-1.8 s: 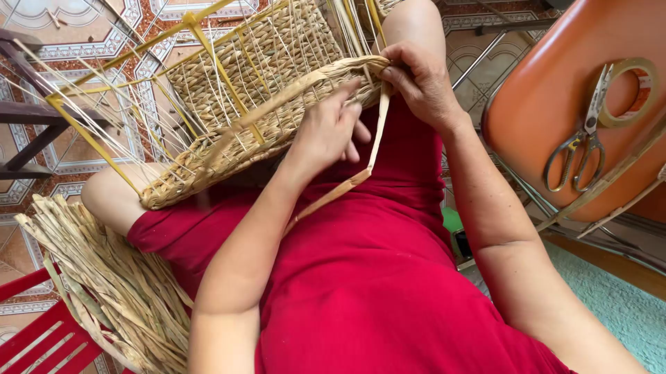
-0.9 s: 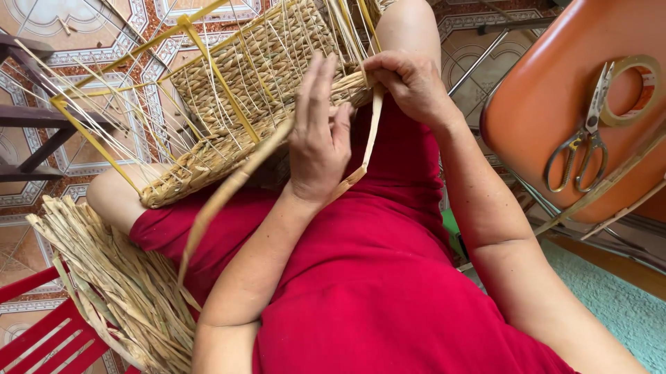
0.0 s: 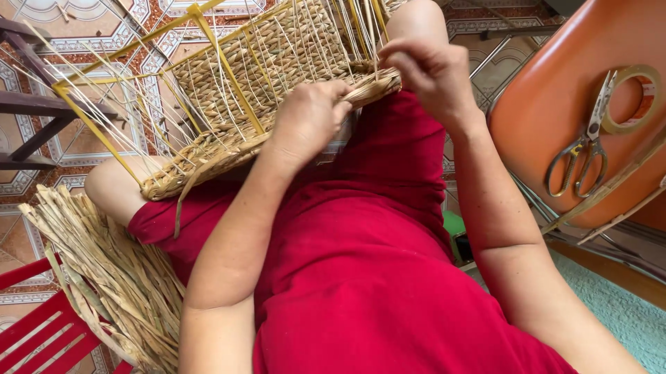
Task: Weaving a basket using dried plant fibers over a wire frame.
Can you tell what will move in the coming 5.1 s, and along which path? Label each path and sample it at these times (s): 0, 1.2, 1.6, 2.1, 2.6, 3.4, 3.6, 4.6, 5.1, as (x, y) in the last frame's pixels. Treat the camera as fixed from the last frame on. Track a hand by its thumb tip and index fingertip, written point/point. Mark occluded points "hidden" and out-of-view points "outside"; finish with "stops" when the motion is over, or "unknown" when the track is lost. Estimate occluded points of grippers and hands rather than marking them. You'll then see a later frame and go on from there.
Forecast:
dried plant fiber strand: (234, 156) (204, 95) (201, 97) (222, 108) (247, 169) (241, 184) (216, 178) (203, 94) (214, 147)
left hand: (350, 106)/(351, 94) (326, 103)/(319, 84) (335, 123)/(344, 97) (345, 102)/(323, 94) (303, 62)/(335, 68) (322, 124)/(322, 112) (309, 128)/(301, 123) (330, 113)/(338, 107) (331, 147)/(302, 104)
right hand: (394, 57)/(387, 48) (357, 85)/(352, 81) (363, 72)/(363, 67) (345, 89)/(347, 81) (343, 79)/(345, 81) (351, 69)/(351, 66) (335, 105)/(327, 87) (330, 92)/(337, 94) (328, 88)/(331, 80)

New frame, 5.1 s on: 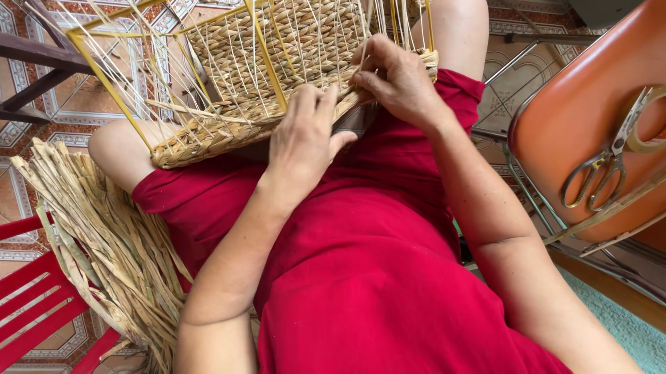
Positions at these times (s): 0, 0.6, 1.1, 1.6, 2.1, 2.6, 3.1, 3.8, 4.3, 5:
dried plant fiber strand: (229, 117) (251, 70) (316, 31) (241, 182) (291, 165) (231, 161) (229, 128) (248, 164) (313, 117) (233, 52)
left hand: (353, 132)/(330, 83) (350, 99)/(329, 91) (329, 64)/(333, 77) (320, 120)/(308, 113) (257, 166)/(245, 164) (319, 113)/(318, 95) (347, 98)/(331, 88) (338, 110)/(343, 93) (294, 126)/(285, 118) (310, 99)/(295, 96)
right hand: (357, 70)/(361, 62) (345, 85)/(347, 76) (348, 72)/(346, 70) (342, 80)/(348, 72) (344, 79)/(348, 66) (357, 79)/(354, 67) (339, 87)/(342, 81) (331, 90)/(330, 84) (334, 85)/(335, 78) (323, 93)/(326, 86)

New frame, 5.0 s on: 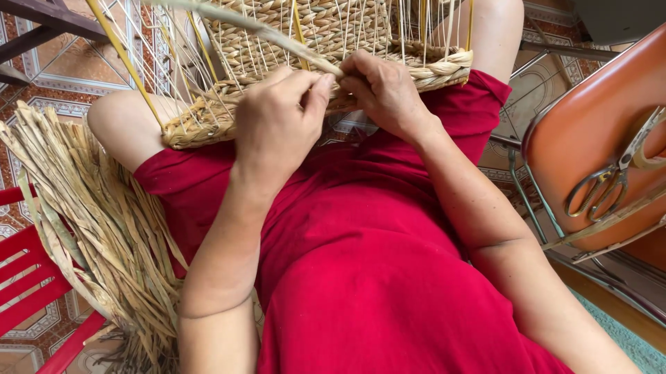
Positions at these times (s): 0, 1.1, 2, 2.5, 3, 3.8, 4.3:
dried plant fiber strand: (255, 29) (302, 145) (221, 65) (295, 29) (266, 110) (184, 190) (184, 190)
left hand: (337, 87)/(322, 82) (308, 159)/(291, 157) (315, 101)/(298, 93) (293, 74)/(293, 31) (275, 88)/(290, 83) (105, 191)/(104, 192) (123, 194)/(119, 196)
right hand: (344, 83)/(347, 75) (329, 83)/(329, 74) (317, 90)/(318, 83) (318, 70)/(322, 66) (319, 68)/(310, 60) (416, 65)/(409, 64) (407, 73)/(400, 72)

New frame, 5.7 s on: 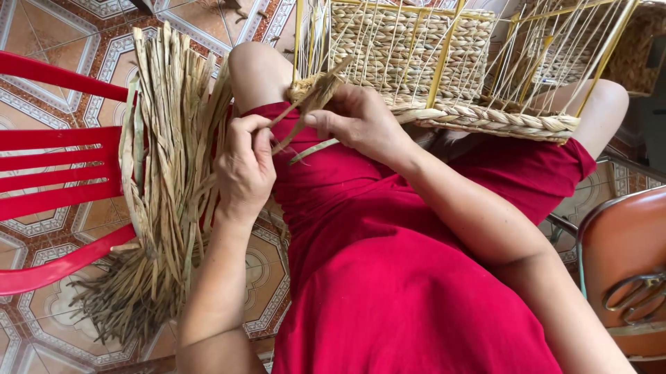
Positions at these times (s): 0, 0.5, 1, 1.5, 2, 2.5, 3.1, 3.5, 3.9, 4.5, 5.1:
woven basket with yellow wire frame: (432, 62) (432, 62) (450, 68) (462, 72) (449, 77) (448, 77) (457, 70) stops
dried plant fiber strand: (328, 143) (328, 143) (430, 112) (440, 137) (454, 115) (429, 130) (430, 101) (418, 40) (468, 52) (380, 91) hidden
long dried plant fiber strand: (286, 123) (300, 106) (303, 131) (318, 122) (307, 123) (306, 121) (295, 121) (301, 123) (312, 125) (300, 128) (293, 101)
left hand: (258, 127)/(255, 122) (199, 89)/(201, 75) (388, 107)/(390, 93) (443, 105)/(442, 99) (432, 104)/(424, 99) (434, 115)/(428, 113) (397, 121)/(405, 105) (413, 96)/(414, 97) (436, 100)/(426, 102) (412, 128)/(404, 100) (409, 101)/(405, 80)
right hand: (310, 117)/(306, 111) (393, 92)/(391, 95) (476, 105)/(476, 98) (461, 125)/(464, 112) (456, 105)/(465, 92) (457, 111)/(462, 91) (437, 111)/(443, 86) (442, 98)/(449, 90) (443, 91)/(445, 88) (432, 90)/(435, 87) (412, 103)/(417, 91)

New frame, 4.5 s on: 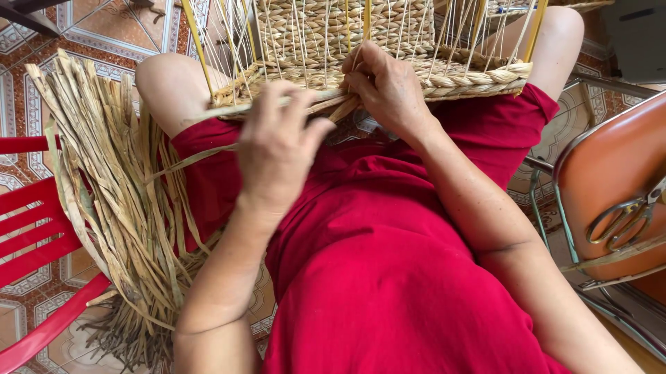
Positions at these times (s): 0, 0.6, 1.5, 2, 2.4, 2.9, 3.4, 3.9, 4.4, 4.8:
long dried plant fiber strand: (219, 151) (191, 130) (166, 57) (207, 119) (187, 127) (194, 110) (230, 116) (204, 139) (200, 54) (261, 31)
left hand: (332, 123)/(312, 97) (317, 98)/(303, 77) (288, 125)/(293, 80) (319, 127)/(306, 80) (286, 105)/(280, 95) (318, 75)/(315, 73) (261, 108)/(255, 111) (277, 106)/(274, 100) (268, 106)/(265, 95) (275, 44)/(281, 52)
right hand: (349, 72)/(351, 68) (329, 93)/(331, 80) (322, 86)/(317, 80) (327, 77)/(332, 69) (309, 108)/(308, 88) (324, 82)/(327, 78) (312, 95)/(311, 84) (322, 69)/(329, 75) (295, 87)/(301, 82) (308, 80)/(307, 77)

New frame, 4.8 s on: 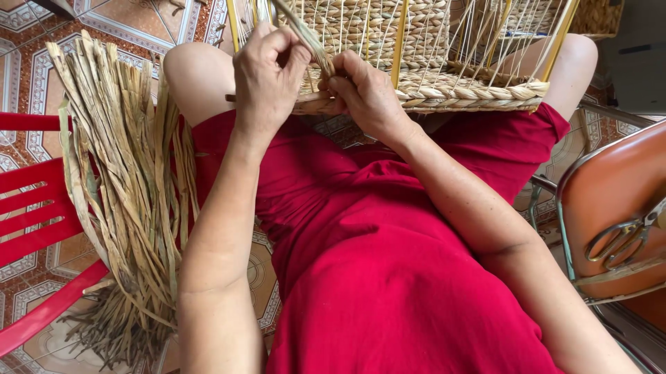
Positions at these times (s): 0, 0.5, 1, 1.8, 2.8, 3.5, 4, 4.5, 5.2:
woven basket with yellow wire frame: (391, 52) (393, 51) (394, 52) (391, 55) (386, 52) (409, 48) (411, 49) (414, 58) (416, 60)
long dried plant fiber strand: (297, 26) (206, 84) (219, 140) (273, 117) (276, 126) (269, 158) (269, 158) (269, 158) (330, 123)
flat dried plant fiber strand: hidden hidden hidden hidden hidden hidden (148, 156) (179, 125) (222, 177)
left hand: (308, 40)/(312, 48) (287, 102)/(287, 75) (302, 102)/(289, 102) (285, 95)/(281, 84) (265, 95)/(255, 99) (172, 126)/(165, 126) (145, 135)/(142, 128) (187, 125)/(180, 115) (337, 151)/(334, 123)
right hand: (333, 79)/(333, 76) (317, 85)/(316, 78) (321, 97)/(313, 80) (299, 105)/(300, 82) (296, 90)/(299, 81) (585, 64)/(593, 55) (573, 54)/(590, 34) (575, 54)/(586, 31) (349, 134)/(350, 126)

